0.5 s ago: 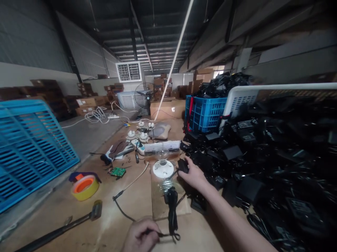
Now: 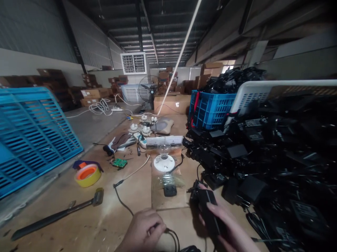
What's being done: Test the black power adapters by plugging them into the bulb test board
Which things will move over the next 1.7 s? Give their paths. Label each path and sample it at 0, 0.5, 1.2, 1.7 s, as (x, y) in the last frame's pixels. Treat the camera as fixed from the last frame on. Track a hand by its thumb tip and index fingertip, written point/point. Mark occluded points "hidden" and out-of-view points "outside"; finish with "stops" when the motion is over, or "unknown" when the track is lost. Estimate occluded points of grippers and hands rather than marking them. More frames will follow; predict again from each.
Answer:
black power adapter with bundled cord: (210, 209) (177, 195) stops
left hand: (162, 222)/(161, 232) (163, 225)/(164, 231) (171, 233)/(169, 229) (171, 231)/(165, 234)
right hand: (206, 202)/(202, 187) (174, 193)/(181, 178) stops

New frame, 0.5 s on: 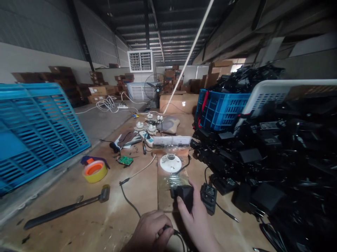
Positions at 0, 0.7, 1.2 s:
left hand: (170, 228)/(170, 234) (179, 238)/(175, 233) (178, 235)/(171, 236)

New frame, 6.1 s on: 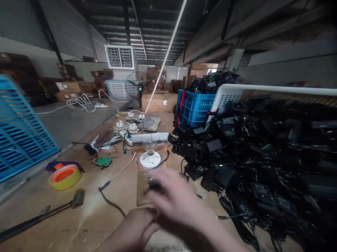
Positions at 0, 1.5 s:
left hand: (157, 209)/(151, 217) (149, 218)/(148, 221)
right hand: (150, 192)/(147, 178) outside/(178, 251)

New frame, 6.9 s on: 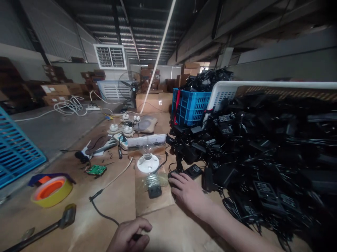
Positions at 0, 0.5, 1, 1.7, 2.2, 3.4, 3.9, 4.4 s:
black two-pin power adapter: hidden (188, 194) (214, 212) (189, 190) (165, 195) (163, 198) stops
left hand: (147, 234)/(148, 233) (147, 233)/(143, 244) (147, 249)/(151, 251) (148, 225)/(146, 235) (145, 225)/(146, 229) unknown
right hand: (177, 189)/(169, 190) (179, 239)/(171, 230) outside/(159, 243) (187, 198)/(190, 179) (159, 201)/(168, 183) (158, 206)/(164, 184) (155, 210)/(163, 183) (159, 206)/(163, 183)

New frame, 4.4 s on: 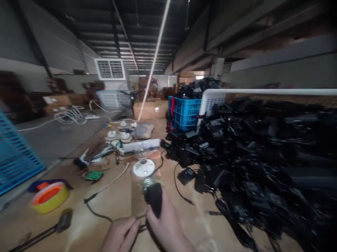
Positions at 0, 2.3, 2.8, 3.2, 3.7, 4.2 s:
black two-pin power adapter: hidden (192, 175) (196, 179) (193, 176) (197, 178) (179, 178)
left hand: (138, 222)/(136, 237) (136, 210)/(135, 218) (132, 214)/(133, 222) (139, 224)/(141, 230) (144, 236)/(147, 238) (142, 233)/(144, 240)
right hand: (151, 207)/(156, 186) (178, 207)/(172, 210) (140, 230)/(135, 229) (148, 224)/(140, 219) (174, 201)/(176, 184) (177, 185)/(180, 168)

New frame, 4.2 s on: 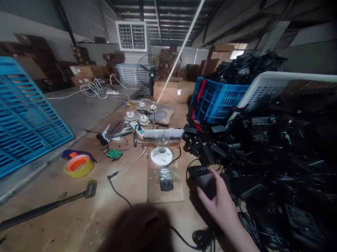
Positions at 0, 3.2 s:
black two-pin power adapter: (203, 180) (187, 193)
right hand: (200, 186)/(206, 168) (179, 191)/(187, 178)

